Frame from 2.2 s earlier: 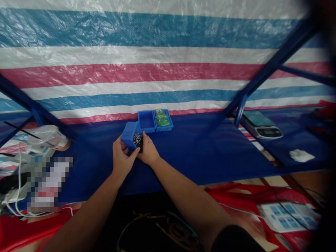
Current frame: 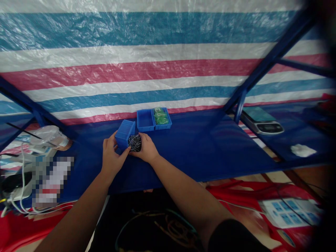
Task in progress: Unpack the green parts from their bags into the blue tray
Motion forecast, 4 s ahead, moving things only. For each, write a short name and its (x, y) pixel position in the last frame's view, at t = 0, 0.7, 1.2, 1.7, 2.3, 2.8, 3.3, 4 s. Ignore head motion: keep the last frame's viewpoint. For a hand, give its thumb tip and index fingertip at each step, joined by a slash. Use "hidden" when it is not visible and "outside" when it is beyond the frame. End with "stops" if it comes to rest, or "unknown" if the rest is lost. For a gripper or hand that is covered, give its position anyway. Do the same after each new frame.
blue plastic tray: (125, 134) (120, 134) (114, 134) (107, 131) (122, 119) (126, 121) (129, 123) (130, 122)
left hand: (130, 147)/(118, 131) (123, 148)/(112, 132) (117, 147)/(105, 131) (112, 142)/(97, 129) (116, 122)/(111, 116) (120, 119)/(119, 116) (123, 121)/(119, 118) (123, 120)/(122, 117)
right hand: (130, 153)/(138, 132) (130, 154)/(136, 135) (131, 154)/(135, 136) (130, 154)/(136, 136) (131, 154)/(135, 138) stops

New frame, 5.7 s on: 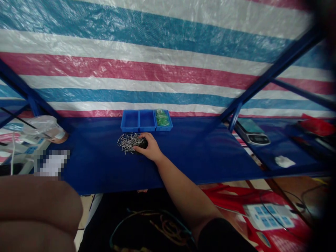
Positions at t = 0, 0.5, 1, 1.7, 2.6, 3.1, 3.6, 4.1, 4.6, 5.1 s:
pile of silver and black screws: (132, 143) (132, 143) (131, 143) (136, 142) (138, 142) (138, 143) (139, 146) (143, 149) stops
right hand: (134, 148)/(139, 138) (134, 148)/(138, 139) (140, 141)/(143, 136) (138, 144)/(139, 135) (138, 143)/(140, 136) (135, 142)/(137, 134) (138, 141)/(137, 139) (153, 139)/(151, 135) (146, 155)/(150, 140) (141, 151)/(143, 139)

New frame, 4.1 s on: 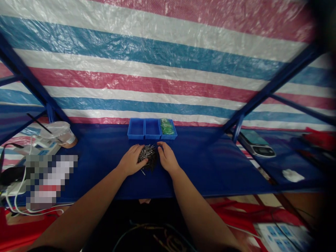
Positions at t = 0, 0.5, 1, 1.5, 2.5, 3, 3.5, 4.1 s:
blue plastic tray: (168, 129) (168, 129) (168, 129) (168, 129) (168, 129) (168, 128) (175, 137) (183, 146)
bunch of green plastic bags: (167, 127) (167, 127) (167, 127) (167, 127) (167, 127) (167, 126) (175, 135) (183, 145)
left hand: (146, 159)/(145, 146) (151, 166)/(150, 148) (151, 171)/(149, 147) (147, 176)/(148, 145) (142, 172)/(144, 143) (130, 175)/(129, 149) (135, 173)/(136, 146) (137, 178)/(139, 151)
right hand: (159, 147)/(156, 143) (152, 163)/(155, 148) (147, 159)/(148, 147) (151, 177)/(153, 144) (155, 162)/(155, 143) (172, 139)/(175, 134) (176, 147)/(183, 145) (185, 160)/(193, 157)

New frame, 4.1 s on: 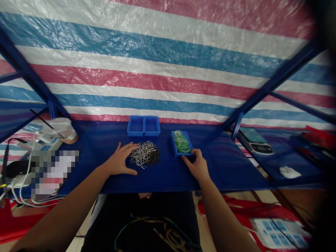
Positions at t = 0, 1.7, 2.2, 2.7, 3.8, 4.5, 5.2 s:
blue plastic tray: (182, 143) (181, 145) (180, 144) (180, 145) (173, 164) (164, 147) (148, 141)
bunch of green plastic bags: (182, 141) (181, 143) (180, 143) (181, 144) (171, 163) (160, 146) (140, 146)
left hand: (137, 172)/(139, 146) (138, 214)/(149, 177) unknown
right hand: (184, 156)/(191, 153) (184, 157)/(190, 156) (182, 158)/(190, 156) (183, 158)/(191, 156) (187, 166)/(169, 164) (169, 148)/(164, 144) (148, 151)/(147, 133)

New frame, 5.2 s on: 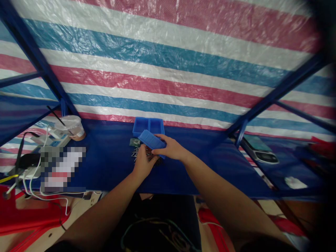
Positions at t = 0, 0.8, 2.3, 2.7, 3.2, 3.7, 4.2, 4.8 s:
blue plastic tray: (153, 142) (159, 138) (172, 129) stops
bunch of green plastic bags: (144, 147) (144, 146) (152, 148) stops
left hand: (159, 155)/(152, 146) (155, 159)/(150, 157) (135, 143)/(134, 134) (137, 144)/(136, 133) (137, 145)/(135, 133) (136, 145)/(133, 133) (132, 144)/(131, 136) (128, 145)/(126, 144)
right hand: (153, 152)/(152, 135) (160, 150)/(163, 132) (176, 132)/(180, 128) (175, 134)/(179, 129) (175, 135)/(178, 129) (175, 136)/(179, 130) (178, 134)/(178, 134) (170, 138)/(169, 139)

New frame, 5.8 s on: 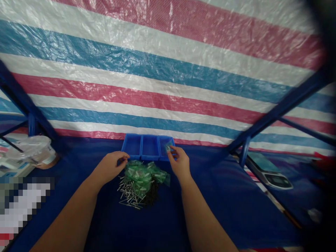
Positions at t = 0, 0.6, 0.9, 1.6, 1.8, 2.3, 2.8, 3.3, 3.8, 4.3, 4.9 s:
small green bag of parts: hidden hidden hidden (144, 164) (145, 162) (166, 149) (165, 151) (165, 151) hidden hidden hidden
small green bag of parts: hidden hidden hidden hidden hidden hidden hidden (142, 162) (166, 146) (165, 150) (165, 150)
left hand: (126, 162)/(131, 160) (131, 165)/(136, 163) (133, 163)/(136, 162) (139, 161)/(138, 163) (139, 160)/(138, 164) (126, 164)/(128, 164) (124, 168)/(129, 166) (137, 164)/(137, 163) (136, 183)/(142, 170) (137, 178)/(142, 173) (134, 179)/(142, 172)
right hand: (170, 152)/(169, 148) (171, 155)/(170, 153) (172, 156)/(173, 153) (151, 168)/(150, 161) (151, 166)/(150, 158) (172, 151)/(172, 149) (173, 151)/(175, 150) (152, 167)/(147, 162) (169, 153)/(170, 144) (159, 163)/(156, 160) (149, 174)/(146, 168)

